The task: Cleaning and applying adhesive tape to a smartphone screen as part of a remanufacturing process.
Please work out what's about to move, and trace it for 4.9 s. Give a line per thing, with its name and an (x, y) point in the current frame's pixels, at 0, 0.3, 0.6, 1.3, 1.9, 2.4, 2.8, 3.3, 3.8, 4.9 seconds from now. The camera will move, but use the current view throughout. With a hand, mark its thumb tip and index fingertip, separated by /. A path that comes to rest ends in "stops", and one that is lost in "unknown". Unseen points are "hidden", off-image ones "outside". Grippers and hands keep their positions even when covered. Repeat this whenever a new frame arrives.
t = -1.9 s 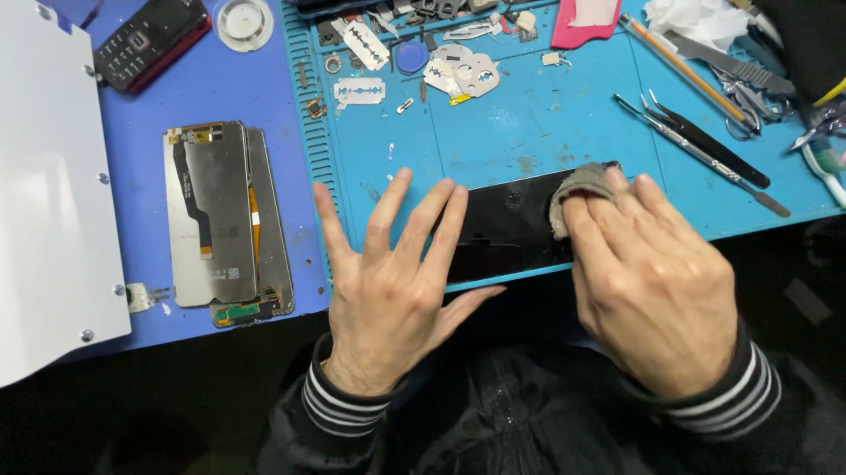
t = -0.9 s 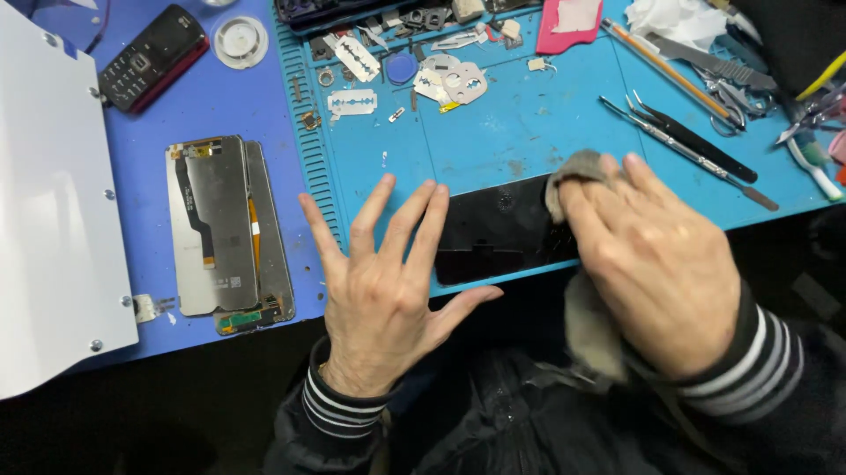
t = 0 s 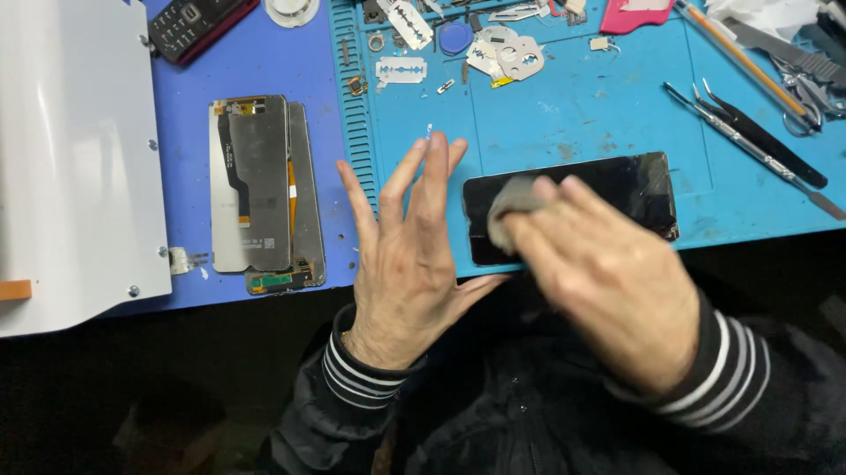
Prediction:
grey cleaning rag: (516, 208) (530, 201) (516, 260) (476, 256) (506, 249) (483, 224) (503, 243) (500, 237) (533, 184) (494, 207)
left hand: (532, 278)/(445, 153) (523, 288)/(436, 150) (525, 282)/(437, 151) (500, 273)/(458, 152) (490, 271)/(472, 144) (530, 277)/(477, 147) (503, 265)/(475, 140) (499, 269)/(483, 144) (509, 277)/(481, 144) (503, 281)/(472, 148)
right hand: (548, 269)/(515, 235) (540, 256)/(506, 221) (530, 273)/(502, 241) (513, 279)/(487, 258) (524, 277)/(511, 265) (513, 263)/(489, 228) (516, 277)/(495, 242) (516, 269)/(493, 230) (536, 248)/(509, 202) (511, 260)/(493, 237)

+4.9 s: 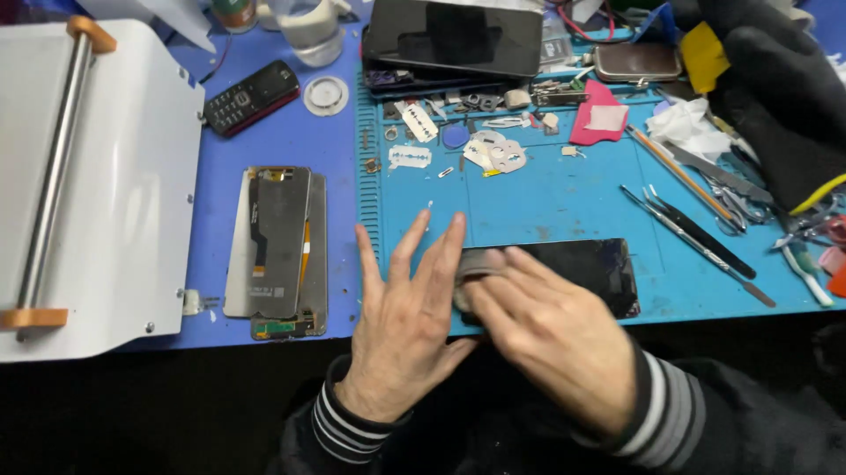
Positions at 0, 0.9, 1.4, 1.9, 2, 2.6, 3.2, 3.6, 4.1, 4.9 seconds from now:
grey cleaning rag: (476, 270) (501, 281) (498, 267) (474, 273) (473, 303) (557, 283) (576, 315) (591, 295) (632, 296) (569, 310)
left hand: (483, 338)/(459, 221) (469, 331)/(464, 221) (451, 321)/(466, 222) (471, 328)/(464, 225) (486, 302)/(460, 224) (470, 312)/(482, 237) (499, 330)/(482, 237) (483, 340)/(491, 237) (477, 352)/(497, 238) (491, 341)/(490, 241)
right hand: (488, 316)/(474, 296) (524, 328)/(484, 292) (523, 307)/(484, 284) (505, 305)/(479, 291) (499, 343)/(472, 325) (572, 320)/(539, 295) (604, 315)/(573, 278) (609, 337)/(576, 305) (660, 328)/(621, 303) (602, 358)/(572, 314)

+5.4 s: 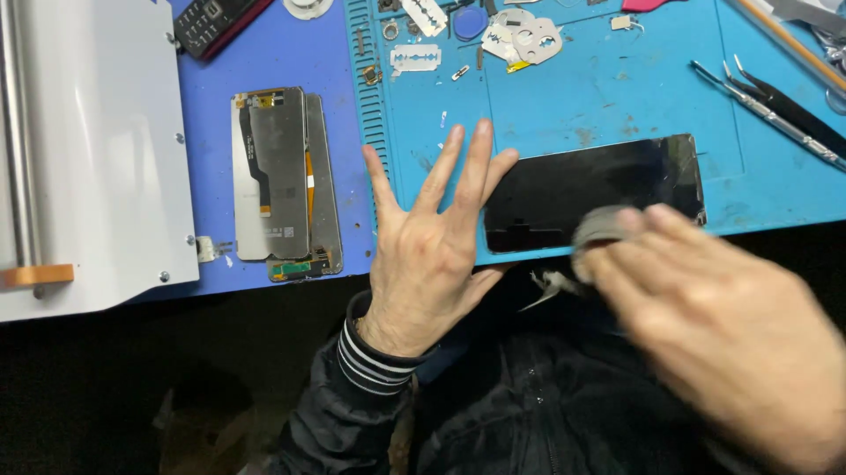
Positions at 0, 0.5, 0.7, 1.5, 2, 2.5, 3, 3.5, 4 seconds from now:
grey cleaning rag: (595, 235) (660, 197) (622, 205) (666, 155) (667, 153) (691, 147) (719, 179) (684, 149) (657, 172)
left hand: (532, 262)/(506, 146) (519, 270)/(484, 140) (515, 262)/(487, 140) (525, 270)/(483, 133) (526, 273)/(482, 137) (521, 285)/(487, 138) (527, 279)/(495, 139) (513, 278)/(516, 149) (525, 270)/(507, 146)
right hand: (630, 285)/(592, 246) (677, 270)/(633, 218) (585, 245)/(562, 222) (663, 208)/(627, 175) (671, 204)/(635, 175) (675, 203)/(653, 173) (701, 226)/(665, 196) (702, 219)/(663, 184) (678, 242)/(643, 195)

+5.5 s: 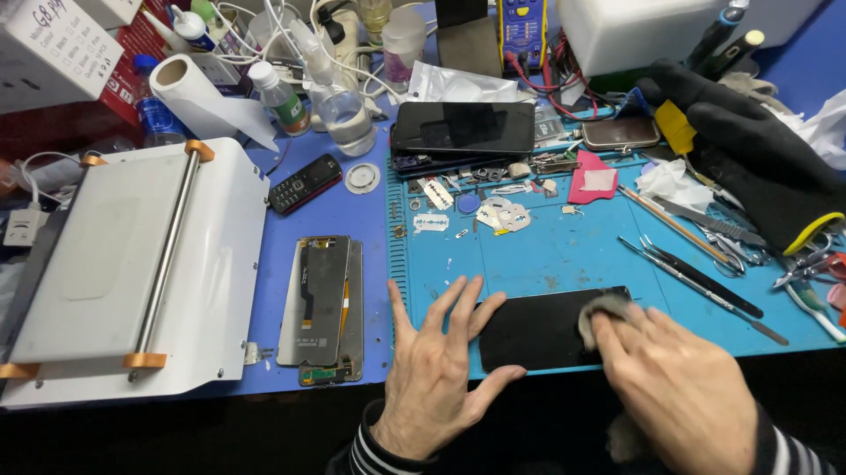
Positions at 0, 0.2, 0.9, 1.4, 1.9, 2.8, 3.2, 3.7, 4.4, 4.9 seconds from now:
grey cleaning rag: (603, 317) (593, 307) (730, 245) (844, 193) (827, 197) (827, 197) (827, 197) hidden hidden hidden
white wipe: (674, 183) (674, 183) (674, 183) (674, 183) (651, 176) (546, 344) (434, 339) (331, 316) (295, 297) (292, 301)
clear spray bottle: (341, 111) (341, 111) (341, 111) (341, 111) (341, 111) (341, 111) (341, 111) (341, 111) (415, 372) (387, 377)
left hand: (526, 368)/(495, 287) (537, 382)/(499, 288) (546, 373)/(519, 294) (549, 375)/(520, 299) (550, 373)/(518, 298) (502, 359)/(495, 299) (433, 336)/(427, 330) (316, 296)/(330, 272) (269, 294)/(282, 252) (271, 298)/(281, 255)

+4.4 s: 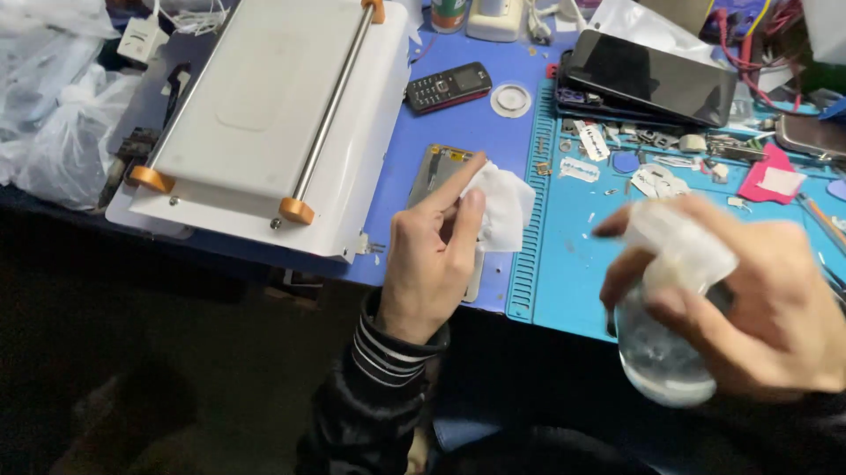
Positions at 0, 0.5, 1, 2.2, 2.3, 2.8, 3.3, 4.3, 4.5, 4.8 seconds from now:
white wipe: (501, 207) (498, 210) (504, 211) (619, 281) (655, 312) (732, 311) (665, 322) (637, 307) (651, 274) (644, 288)
clear spray bottle: (668, 323) (629, 319) (531, 12) (579, 23) stops
left hand: (476, 195)/(484, 155) (477, 199)/(484, 158) (486, 194)/(476, 176) (611, 267)/(606, 241) (647, 303)/(638, 253) (653, 386)/(645, 245) (652, 381)/(638, 242) (617, 367)/(637, 248) (621, 383)/(634, 248) (622, 380)/(635, 249)
right hand: (661, 270)/(601, 248) (664, 250)/(576, 256) outside (639, 277)/(616, 249) (678, 298)/(657, 269) (766, 353)/(733, 323) (693, 394)/(664, 334) (663, 365)/(633, 318) (650, 346)/(630, 301) (645, 348)/(625, 303)

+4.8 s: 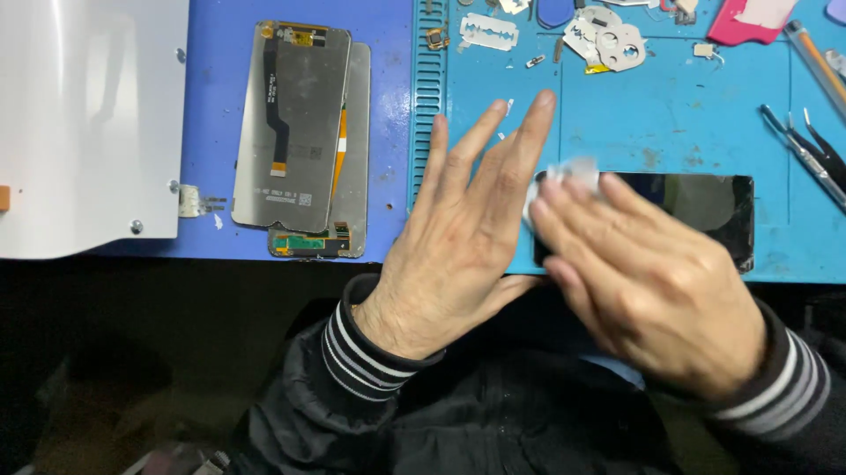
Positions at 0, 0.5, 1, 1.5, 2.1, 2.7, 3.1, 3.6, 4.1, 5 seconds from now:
white wipe: (560, 182) (577, 163) (581, 157) (746, 190) (633, 169) (686, 171) (618, 228) (614, 231) (644, 217) (743, 219)
left hand: (544, 285)/(548, 124) (552, 266)/(549, 125) (546, 274)/(551, 127) (558, 292)/(554, 131) (573, 295)/(561, 141) (580, 296)/(567, 137) (588, 293)/(569, 129) (577, 290)/(567, 131) (574, 294)/(570, 129) (588, 293)/(577, 131)
right hand: (559, 265)/(536, 207) (547, 251)/(534, 198) (545, 256)/(536, 200) (688, 230)/(693, 176) (591, 236)/(595, 177) (625, 250)/(621, 188) (637, 291)/(609, 235) (624, 299)/(606, 236) (638, 295)/(626, 228) (709, 281)/(706, 222)

